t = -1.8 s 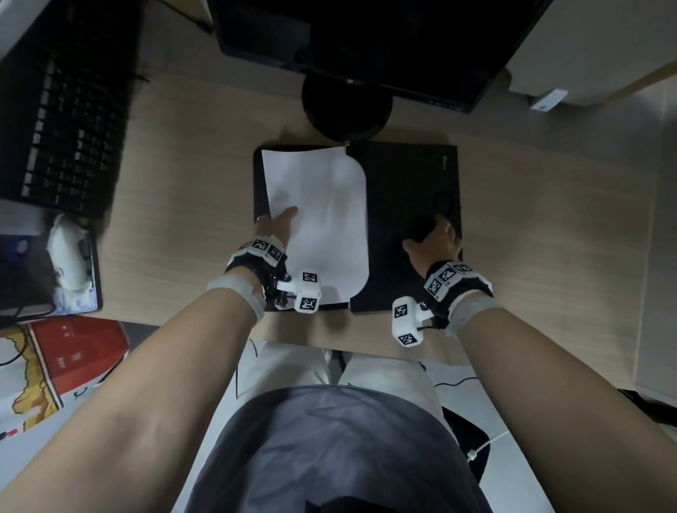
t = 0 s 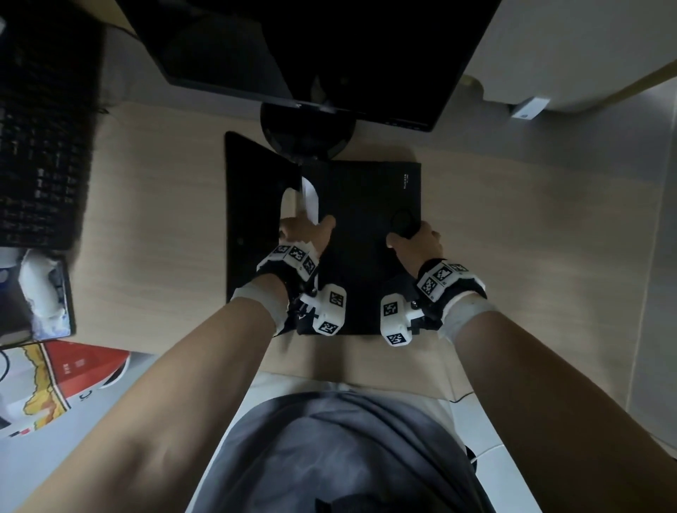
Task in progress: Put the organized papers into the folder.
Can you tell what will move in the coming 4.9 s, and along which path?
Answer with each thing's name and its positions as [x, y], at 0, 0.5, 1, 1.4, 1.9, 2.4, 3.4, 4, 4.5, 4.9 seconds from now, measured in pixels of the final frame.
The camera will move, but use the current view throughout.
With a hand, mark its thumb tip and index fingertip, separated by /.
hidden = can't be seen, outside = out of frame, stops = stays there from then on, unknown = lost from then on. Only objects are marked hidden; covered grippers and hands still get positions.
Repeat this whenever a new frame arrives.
stack of white papers: [311, 204] [311, 236] [315, 232] stops
black document folder: [360, 246] [358, 248] [360, 249] [351, 254] [369, 251] [371, 252] [364, 249] [364, 246] [371, 251] [373, 255]
left hand: [336, 221]/[302, 224] [319, 217]/[309, 221] [306, 205]/[300, 210] [240, 204]/[231, 208] [342, 255]/[341, 247] [347, 267]/[343, 247] [359, 236]/[338, 214] [346, 250]/[340, 254] [353, 299]/[355, 299] [384, 313]/[391, 319]
right hand: [387, 238]/[417, 228] [393, 241]/[409, 231] [394, 241]/[421, 231] [370, 264]/[393, 237] [406, 294]/[413, 303] [436, 260]/[428, 250] [428, 266]/[419, 267] [422, 259]/[420, 248] [409, 274]/[403, 262] [409, 282]/[404, 285]

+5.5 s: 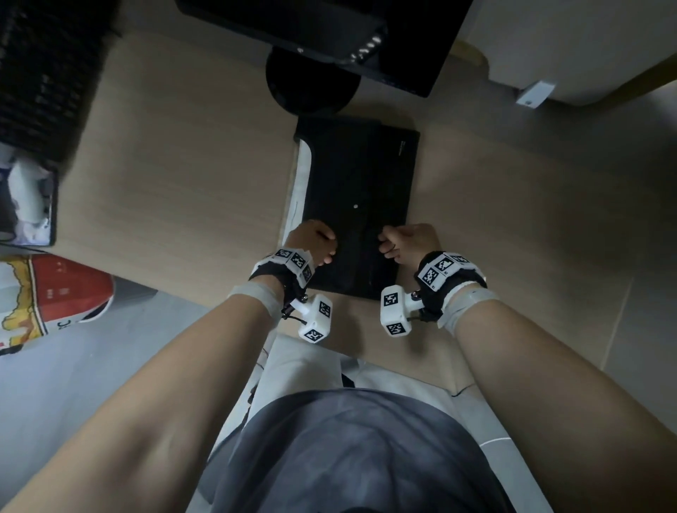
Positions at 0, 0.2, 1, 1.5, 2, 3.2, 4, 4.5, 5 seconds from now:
black document folder: [352, 206] [350, 205] [346, 202] [347, 205] [349, 203] [345, 205] [342, 207] stops
left hand: [334, 246]/[337, 244] [323, 227]/[333, 219] [285, 185]/[301, 178] [289, 192]/[306, 180] [288, 187]/[293, 193] [285, 193]/[287, 193] [285, 208]/[281, 192] [281, 218]/[277, 208] [278, 204]/[276, 194]
right hand: [385, 228]/[380, 241] [404, 213]/[395, 229] [326, 209]/[322, 213] [380, 237]/[370, 245] [331, 186]/[328, 195] [364, 232]/[358, 242] [357, 232]/[353, 246] [339, 190]/[343, 201] [359, 227]/[361, 244]

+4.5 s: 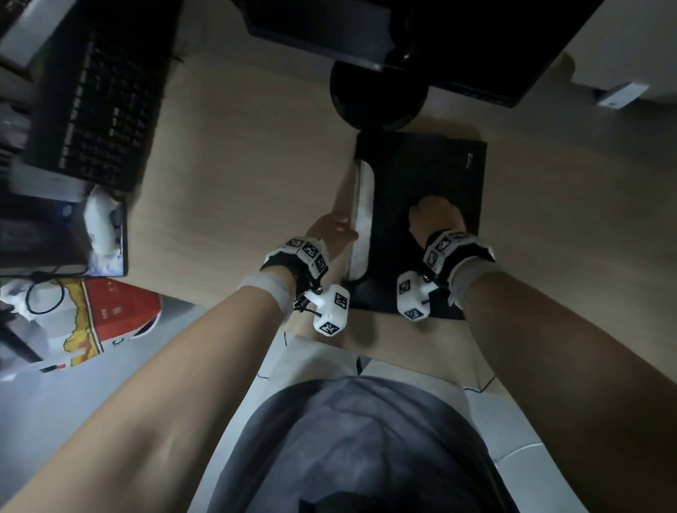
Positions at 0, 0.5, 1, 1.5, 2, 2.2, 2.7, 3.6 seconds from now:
stack of white papers: [363, 220] [363, 220] [363, 220] [363, 220] [365, 219] [384, 220] [523, 227] [620, 209]
black document folder: [415, 223] [413, 225] [412, 222] [411, 220] [420, 234] [444, 238] [611, 248] outside
left hand: [356, 239]/[347, 227] [353, 225]/[346, 213] [361, 234]/[345, 220] [363, 227]/[344, 218] [381, 227]/[349, 219] [405, 230]/[374, 218] [560, 254]/[526, 233] [659, 231]/[657, 223]
right hand: [416, 208]/[417, 218] [438, 245]/[439, 262] [429, 209]/[433, 225] [472, 213]/[483, 209] [463, 246]/[465, 267] [483, 255]/[481, 273] [644, 276]/[642, 283] outside

